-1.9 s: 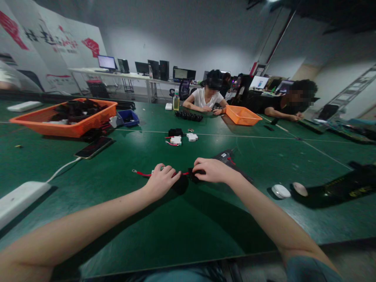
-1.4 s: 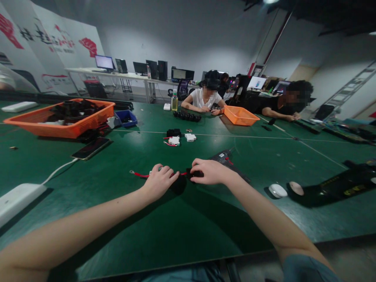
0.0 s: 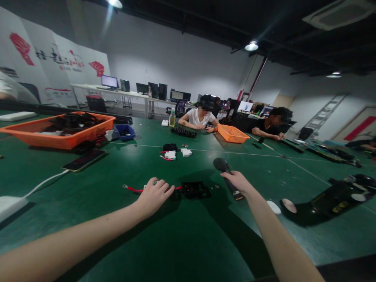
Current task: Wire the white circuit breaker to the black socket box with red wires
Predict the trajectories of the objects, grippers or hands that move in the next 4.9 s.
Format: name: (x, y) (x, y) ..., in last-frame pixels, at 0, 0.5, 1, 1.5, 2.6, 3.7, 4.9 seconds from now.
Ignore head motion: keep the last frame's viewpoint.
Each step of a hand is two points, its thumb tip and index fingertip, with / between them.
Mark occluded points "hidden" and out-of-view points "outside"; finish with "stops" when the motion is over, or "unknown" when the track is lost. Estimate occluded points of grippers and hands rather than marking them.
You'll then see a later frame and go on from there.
black cordless drill: (228, 175) (239, 186) (226, 190) (224, 190) stops
right hand: (221, 173)/(223, 178) (234, 178)/(225, 187) (218, 183)/(211, 193) stops

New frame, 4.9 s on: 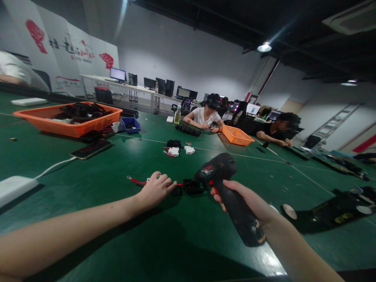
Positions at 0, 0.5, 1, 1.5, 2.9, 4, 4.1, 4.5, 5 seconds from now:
black cordless drill: (227, 187) (233, 188) (221, 170) (224, 178) (229, 183) stops
white circuit breaker with red wires: (149, 180) (148, 181) (149, 181) (159, 182) stops
left hand: (167, 189)/(177, 183) (167, 188)/(177, 182) (167, 187)/(176, 182) (176, 204)/(189, 197) (181, 236)/(173, 225) (180, 226)/(178, 224) (179, 223)/(179, 223) (179, 221)/(173, 223) (180, 220)/(172, 223)
right hand: (220, 181)/(213, 191) (225, 181)/(218, 190) (219, 177)/(225, 178) (221, 184)/(229, 184) (194, 224)/(200, 215) (207, 192)/(206, 183) (206, 193)/(207, 181) (212, 196)/(213, 182) (200, 204)/(212, 192)

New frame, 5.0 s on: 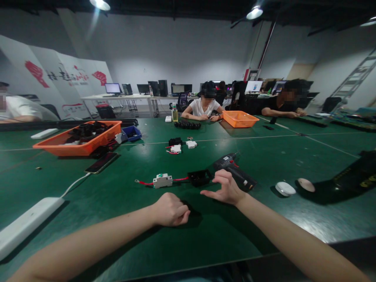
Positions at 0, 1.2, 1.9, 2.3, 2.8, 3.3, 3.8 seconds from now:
left hand: (188, 212)/(181, 215) (189, 215)/(182, 218) (192, 236)/(204, 208) (189, 218)/(198, 213) (189, 187)/(195, 180) (192, 187)/(194, 176) (191, 184)/(193, 175)
right hand: (205, 193)/(213, 181) (216, 183)/(220, 191) (209, 179)/(204, 168) (209, 177)/(203, 165) (211, 174)/(207, 164) stops

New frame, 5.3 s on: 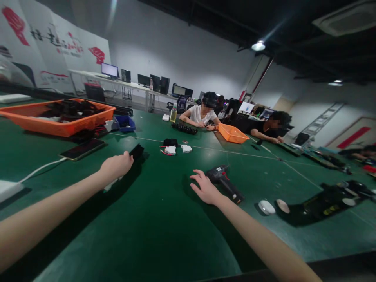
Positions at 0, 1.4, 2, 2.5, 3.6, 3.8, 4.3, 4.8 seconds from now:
white circuit breaker: (170, 150) (170, 150) (170, 150) (170, 150) (175, 171) (178, 183) stops
short red wire: (166, 154) (168, 193) stops
left hand: (134, 157)/(127, 159) (134, 155)/(126, 158) (142, 154)/(141, 147) (140, 157)/(141, 147) (137, 157)/(142, 145) stops
right hand: (192, 184)/(190, 178) (169, 195)/(171, 192) (169, 194)/(171, 192) (168, 193)/(170, 192) (175, 178)/(173, 172) (177, 190)/(176, 177) (177, 186)/(179, 173) (177, 186)/(179, 174)

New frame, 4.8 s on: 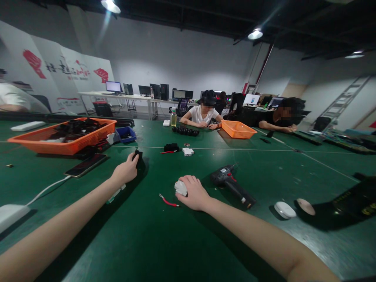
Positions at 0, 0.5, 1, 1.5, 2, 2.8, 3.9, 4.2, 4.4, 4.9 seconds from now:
black socket box: (171, 147) (171, 147) (171, 147) (171, 147) (171, 147) (171, 147) (168, 148) (171, 147) (171, 149) (181, 151)
short red wire: (167, 153) (167, 153) (167, 153) (167, 153) (167, 153) (168, 162) (173, 190) stops
right hand: (177, 195)/(179, 181) (177, 195)/(179, 181) (177, 194)/(178, 181) (177, 194)/(177, 182) (168, 168)/(171, 165) (169, 161)/(170, 159) (166, 150)/(168, 150) (170, 150)/(172, 143) (170, 152)/(174, 146) (179, 154)/(180, 147)

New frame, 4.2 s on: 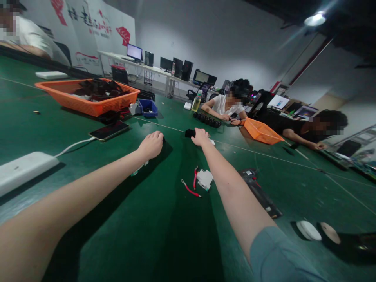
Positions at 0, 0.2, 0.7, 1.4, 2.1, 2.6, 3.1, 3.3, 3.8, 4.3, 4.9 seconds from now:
black socket box: (190, 133) (190, 135) (205, 140) (209, 165) stops
left hand: (162, 142)/(163, 138) (162, 143)/(165, 136) (162, 143)/(166, 139) (166, 147)/(164, 143) (168, 150)/(167, 146) (167, 153)/(169, 148) (167, 151)/(167, 148) (166, 150)/(167, 147) (167, 148)/(165, 147) (170, 150)/(165, 151) (168, 155)/(165, 148)
right hand: (192, 137)/(195, 129) (191, 138)/(196, 133) (207, 144)/(209, 137) (211, 170)/(213, 162) (197, 141)/(198, 134) (187, 141)/(188, 138) (208, 151)/(208, 150) (224, 181)/(224, 180) (221, 193)/(221, 191) stops

